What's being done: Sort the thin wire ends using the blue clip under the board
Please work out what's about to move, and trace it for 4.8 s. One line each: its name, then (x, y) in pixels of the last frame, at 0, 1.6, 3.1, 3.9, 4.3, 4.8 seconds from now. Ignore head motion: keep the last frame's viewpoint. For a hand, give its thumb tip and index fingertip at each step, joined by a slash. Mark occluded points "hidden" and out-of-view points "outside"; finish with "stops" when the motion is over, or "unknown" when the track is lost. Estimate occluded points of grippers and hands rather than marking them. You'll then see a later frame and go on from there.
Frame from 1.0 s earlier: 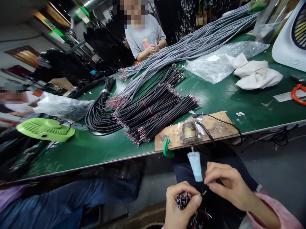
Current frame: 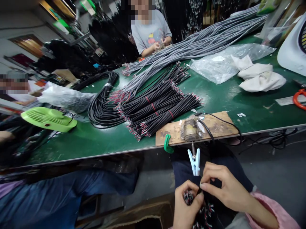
bundle of black cables with thin wire ends: (192, 200) (187, 192) (182, 186) (181, 186) (181, 188) (187, 193)
left hand: (205, 193)/(199, 197) (201, 193)/(192, 188) (195, 178)/(195, 182) (195, 179)/(195, 184) (194, 180)/(194, 185) (194, 187)/(191, 187)

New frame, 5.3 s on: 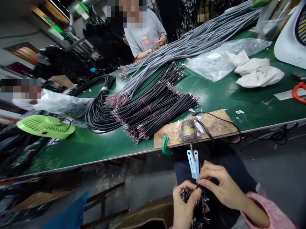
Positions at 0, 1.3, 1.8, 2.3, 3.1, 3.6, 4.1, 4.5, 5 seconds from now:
bundle of black cables with thin wire ends: (190, 197) (192, 196) (191, 195) (189, 194) (176, 195) (181, 197) (185, 198) (190, 197) (186, 198)
right hand: (197, 180)/(198, 187) (201, 184)/(202, 190) (198, 186)/(198, 185) (200, 178)/(201, 186) (195, 151)/(179, 161) (195, 152)/(185, 162) (196, 173)/(195, 177) (194, 178)/(197, 186) (201, 193)/(197, 194)

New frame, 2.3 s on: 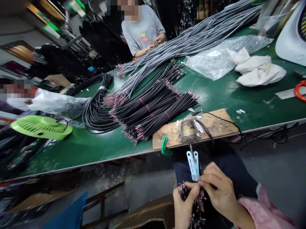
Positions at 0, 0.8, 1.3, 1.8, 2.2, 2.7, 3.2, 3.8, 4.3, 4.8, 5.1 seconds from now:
bundle of black cables with thin wire ends: (189, 195) (176, 197) (181, 199) (185, 200) (190, 199) (186, 199) (187, 200) (188, 200) (188, 200) (188, 195) (185, 199)
left hand: (197, 185)/(199, 195) (195, 192)/(194, 191) unknown
right hand: (200, 179)/(201, 187) (195, 152)/(179, 163) (195, 153)/(185, 164) (196, 174)/(195, 178) (194, 179)/(198, 187) (201, 195)/(197, 195) (201, 184)/(198, 180) (200, 185)/(202, 191) (198, 190)/(197, 189) (204, 185)/(199, 190) (199, 182)/(201, 187)

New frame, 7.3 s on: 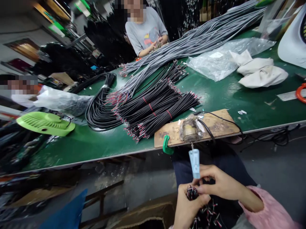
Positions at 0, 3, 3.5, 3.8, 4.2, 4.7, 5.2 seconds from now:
bundle of black cables with thin wire ends: (194, 195) (178, 200) (184, 195) (187, 193) (190, 190) stops
left hand: (209, 195)/(199, 192) (199, 193)/(194, 193) unknown
right hand: (196, 192)/(194, 190) (192, 153)/(192, 167) (199, 150)/(190, 165) (204, 157)/(199, 170) (199, 177)/(199, 181) (202, 182)/(199, 185) (199, 186)/(199, 192)

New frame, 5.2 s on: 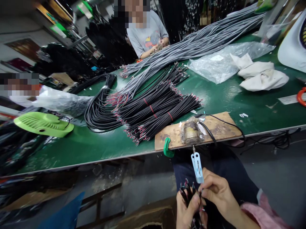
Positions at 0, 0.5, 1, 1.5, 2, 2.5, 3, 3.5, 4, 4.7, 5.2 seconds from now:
bundle of black cables with thin wire ends: (190, 197) (188, 200) (183, 193) (186, 196) (188, 199) (187, 203) (189, 203) (186, 201) (187, 203) (187, 201) (187, 200)
left hand: (195, 195)/(195, 197) (203, 197)/(201, 201) (200, 192)/(198, 193) unknown
right hand: (200, 191)/(200, 196) (201, 178)/(203, 184) (196, 157)/(194, 170) (200, 167)/(198, 173) (196, 184)/(203, 194) (204, 186)/(203, 190) (206, 187)/(201, 193) (204, 187)/(203, 195) (203, 186)/(199, 191) (201, 185)/(203, 195) (205, 187)/(202, 190)

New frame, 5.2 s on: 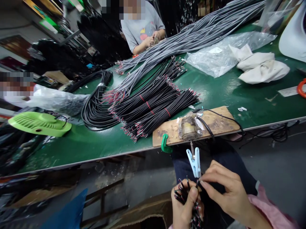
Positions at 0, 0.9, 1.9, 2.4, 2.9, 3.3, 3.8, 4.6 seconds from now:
bundle of black cables with thin wire ends: (185, 194) (186, 194) (183, 200) (180, 188) (186, 192) (185, 194) (185, 200) (187, 195)
left hand: (194, 188)/(195, 192) (194, 185)/(195, 190) (201, 196)/(200, 195) (197, 182)/(199, 186) (197, 186)/(193, 194) (193, 188)/(195, 199) (198, 190)/(199, 197) (199, 188)/(198, 198)
right hand: (204, 181)/(200, 184) (203, 182)/(197, 182) (202, 162)/(198, 170) (197, 151)/(191, 164) (196, 176)/(197, 180) (197, 179)/(202, 188) (200, 182)/(200, 187) (198, 181)/(202, 189)

